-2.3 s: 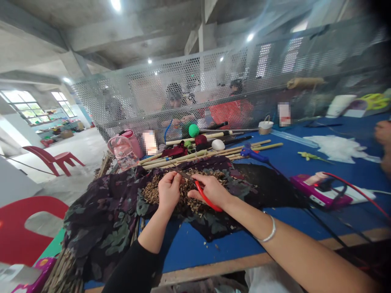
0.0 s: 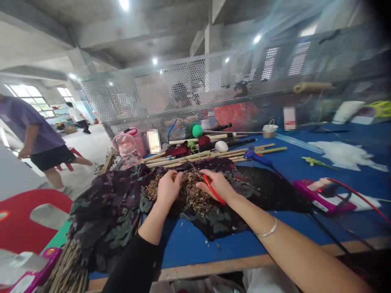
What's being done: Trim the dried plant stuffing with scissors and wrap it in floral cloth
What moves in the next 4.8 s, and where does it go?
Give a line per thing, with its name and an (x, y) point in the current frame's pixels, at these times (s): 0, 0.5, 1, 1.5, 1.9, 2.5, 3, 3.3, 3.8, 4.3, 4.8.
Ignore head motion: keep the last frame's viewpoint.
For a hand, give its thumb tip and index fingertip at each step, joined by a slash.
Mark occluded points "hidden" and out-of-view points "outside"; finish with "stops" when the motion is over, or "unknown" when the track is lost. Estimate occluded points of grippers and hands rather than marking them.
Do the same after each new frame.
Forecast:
red-handled scissors: (205, 179) (208, 178) (208, 178) (208, 176) (209, 176) (208, 177) (207, 178) (206, 179) (207, 178) (223, 163) (259, 183)
pile of dried plant stuffing: (187, 189) (187, 189) (186, 188) (176, 186) (185, 187) (180, 188) (182, 188) (182, 188) (184, 187) (192, 184) (195, 187)
left hand: (178, 173)/(179, 177) (172, 188)/(163, 188) (172, 184)/(170, 182) (193, 180)/(196, 173) (168, 177)/(174, 175) (146, 200)/(150, 203) unknown
right hand: (196, 184)/(198, 173) (197, 182)/(200, 172) (197, 182)/(200, 172) (198, 179)/(200, 171) (199, 178)/(201, 170) (198, 179)/(199, 172) (198, 180)/(199, 171) (197, 182)/(198, 172) (197, 180)/(199, 172) (213, 164)/(216, 160) (245, 183)/(252, 185)

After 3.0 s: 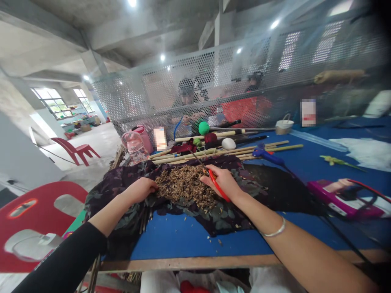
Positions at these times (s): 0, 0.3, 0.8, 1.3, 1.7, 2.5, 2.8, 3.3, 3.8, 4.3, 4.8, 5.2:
red-handled scissors: (211, 175) (210, 176) (211, 176) (228, 161) (266, 182) (234, 167) (230, 170) (221, 175) (210, 183) stops
pile of dried plant stuffing: (185, 184) (186, 184) (188, 183) (195, 180) (199, 182) (204, 174) (201, 179) (197, 173) (189, 164) stops
right hand: (201, 177)/(203, 169) (200, 179)/(202, 170) (200, 177)/(203, 169) (217, 161)/(221, 157) (251, 181)/(259, 183) (227, 169)/(228, 164) (223, 172)/(225, 166) (215, 178)/(217, 171) (203, 194)/(205, 177) (205, 191)/(205, 179) (200, 196)/(203, 178) (201, 196)/(203, 179)

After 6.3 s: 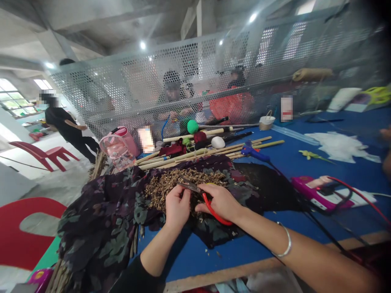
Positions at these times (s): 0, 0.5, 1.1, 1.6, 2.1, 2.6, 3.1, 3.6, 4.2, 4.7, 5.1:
red-handled scissors: (204, 195) (209, 190) (220, 173) (226, 171) (217, 178) (204, 188) (203, 190) stops
pile of dried plant stuffing: (182, 181) (182, 181) (182, 181) (190, 190) (182, 181) stops
left hand: (189, 188)/(193, 191) (183, 188)/(185, 196) (190, 186)/(191, 187) (205, 182)/(205, 184) (185, 177)/(185, 176) (186, 183)/(180, 178) (189, 185)/(179, 186) (190, 187)/(180, 188) (188, 187)/(192, 191) (189, 187)/(193, 193) (188, 185)/(191, 191)
right hand: (196, 208)/(196, 189) (201, 200)/(202, 186) (209, 177)/(211, 169) (214, 173)/(217, 165) (207, 182)/(208, 172) (198, 199)/(199, 183) (196, 208)/(197, 185) (198, 204)/(198, 187) (196, 206)/(197, 187) (196, 208)/(197, 188) (196, 205)/(198, 188)

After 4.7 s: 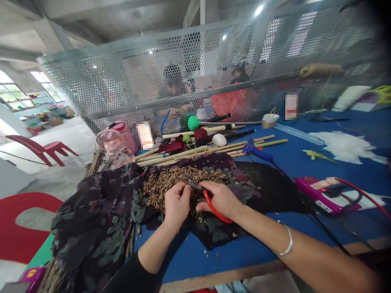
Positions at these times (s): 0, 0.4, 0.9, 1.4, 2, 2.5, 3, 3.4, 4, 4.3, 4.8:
red-handled scissors: (205, 191) (205, 192) (205, 191) (204, 191) (205, 193) (204, 193) (205, 194) (205, 194) (211, 187) (207, 189) (205, 192)
left hand: (189, 186)/(193, 192) (187, 183)/(190, 189) (189, 185)/(193, 184) (187, 186)/(191, 184) (187, 187)/(192, 186) (189, 186)/(193, 191) (192, 186)/(192, 190) (192, 186)/(193, 190) (175, 179)/(177, 187) (180, 177)/(182, 182) (187, 184)/(191, 191)
right hand: (195, 207)/(197, 187) (196, 204)/(198, 186) (196, 210)/(197, 186) (195, 211)/(196, 185) (195, 210)/(196, 187) (195, 207)/(197, 191) (196, 207)/(199, 194) (195, 208)/(198, 193) (200, 196)/(203, 181) (199, 201)/(200, 181) (196, 205)/(197, 186)

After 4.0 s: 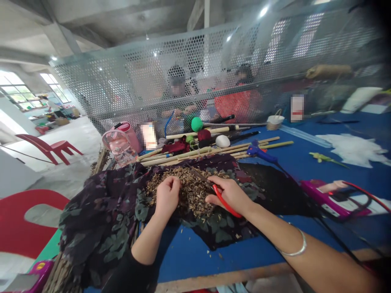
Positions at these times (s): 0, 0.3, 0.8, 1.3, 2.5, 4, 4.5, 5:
red-handled scissors: (215, 188) (210, 190) (208, 192) (208, 194) (206, 193) (214, 187) stops
left hand: (178, 179)/(180, 187) (184, 178)/(185, 182) (190, 185)/(194, 191) (189, 185)/(191, 196) (191, 186)/(191, 195) (153, 184)/(154, 182) (171, 178)/(171, 173) (198, 187)/(195, 183)
right hand: (204, 197)/(206, 182) (203, 201)/(203, 182) (199, 205)/(201, 187) (200, 205)/(203, 196) (199, 204)/(204, 197) (205, 192)/(206, 183) (204, 193)/(205, 183) (202, 191)/(202, 178)

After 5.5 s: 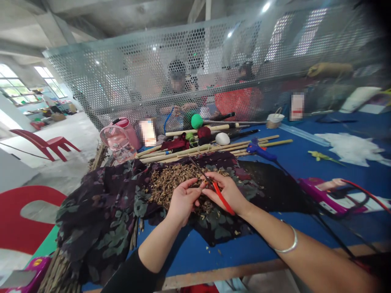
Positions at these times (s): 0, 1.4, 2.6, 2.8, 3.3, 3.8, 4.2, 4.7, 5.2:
red-handled scissors: (214, 184) (207, 187) (208, 192) (207, 191) (208, 190) (208, 191) (207, 189) (207, 190) (210, 189)
left hand: (204, 188)/(198, 181) (195, 181)/(196, 184) (194, 183)/(195, 188) (194, 183)/(196, 186) (192, 183)/(195, 185) (193, 182)/(195, 185) (195, 184)/(197, 185) (196, 184)/(197, 187) (180, 182)/(182, 188)
right hand: (204, 190)/(203, 179) (197, 202)/(199, 180) (197, 211)/(197, 185) (196, 208)/(198, 184) (198, 208)/(199, 184) (197, 204)/(198, 184) (196, 210)/(198, 183) (197, 211)/(198, 184) (201, 201)/(201, 182)

